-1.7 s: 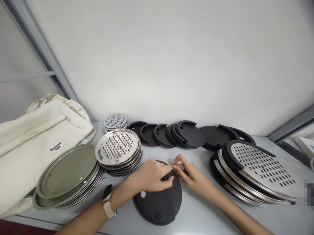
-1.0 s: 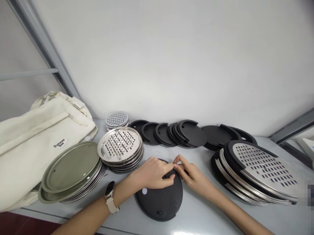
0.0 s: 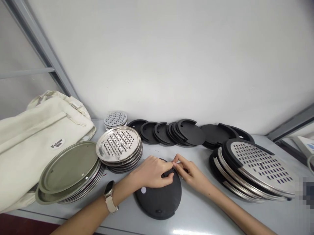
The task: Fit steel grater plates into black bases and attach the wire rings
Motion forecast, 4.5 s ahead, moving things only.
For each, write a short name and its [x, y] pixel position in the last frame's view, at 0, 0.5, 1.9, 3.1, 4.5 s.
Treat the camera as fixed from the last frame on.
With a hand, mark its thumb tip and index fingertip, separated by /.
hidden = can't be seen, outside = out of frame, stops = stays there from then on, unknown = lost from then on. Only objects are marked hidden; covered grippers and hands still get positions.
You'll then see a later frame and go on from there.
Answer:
left hand: [170, 173]/[166, 173] [170, 173]/[167, 173] [170, 173]/[168, 172] [170, 173]/[165, 173] [171, 172]/[171, 167]
right hand: [173, 163]/[176, 169] [174, 164]/[176, 170] [173, 163]/[175, 167] [176, 168]/[182, 175] [176, 168]/[180, 177]

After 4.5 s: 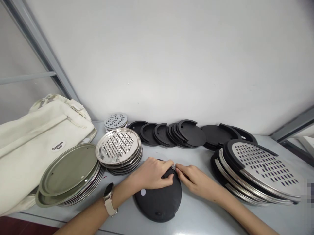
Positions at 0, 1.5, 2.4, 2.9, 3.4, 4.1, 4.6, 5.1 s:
left hand: [171, 175]/[171, 169] [171, 170]/[168, 170] [172, 173]/[176, 170] [172, 174]/[177, 169] stops

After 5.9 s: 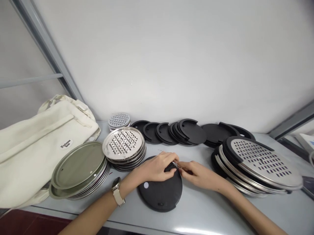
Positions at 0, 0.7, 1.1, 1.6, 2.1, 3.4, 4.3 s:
round black base with steel grater plate: [160, 184] [158, 190] [160, 201] [160, 198] [160, 197] [160, 197] [160, 203]
small metal wire ring: [176, 164] [177, 174] [182, 184] [182, 182] [182, 182] [182, 183] [183, 185]
left hand: [174, 170]/[180, 165] [175, 181]/[184, 168] [181, 190]/[191, 177] [180, 181]/[188, 180] [182, 182]/[188, 182] [182, 183]/[187, 185] [184, 182]/[185, 182]
right hand: [180, 171]/[185, 178] [179, 176]/[185, 188] [183, 183]/[191, 200] [183, 186]/[189, 201] [183, 185]/[181, 190] [185, 186]/[187, 194] [185, 188]/[187, 193]

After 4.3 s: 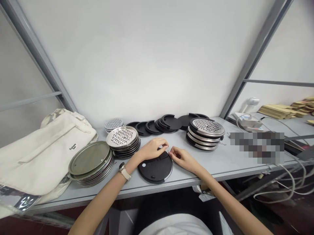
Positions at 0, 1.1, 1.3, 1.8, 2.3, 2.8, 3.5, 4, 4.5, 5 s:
left hand: [168, 147]/[169, 148] [158, 184]/[167, 163] [161, 186]/[167, 163] stops

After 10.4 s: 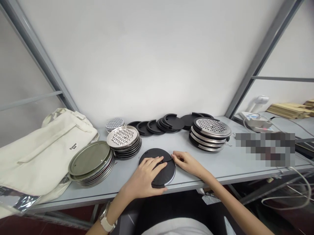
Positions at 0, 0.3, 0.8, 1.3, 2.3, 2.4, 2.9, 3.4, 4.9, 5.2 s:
small metal wire ring: [172, 155] [172, 155] [171, 155] [171, 154] [171, 155] [171, 155] [172, 155] [173, 157] [173, 162] [173, 161]
right hand: [172, 156]/[179, 163] [172, 156]/[180, 162] [171, 155]/[179, 164] [171, 155]/[178, 163] [172, 156]/[171, 157] [172, 156]/[171, 157] [172, 156]/[172, 157] [174, 158]/[172, 156] [174, 165]/[172, 157] [174, 164]/[171, 156]

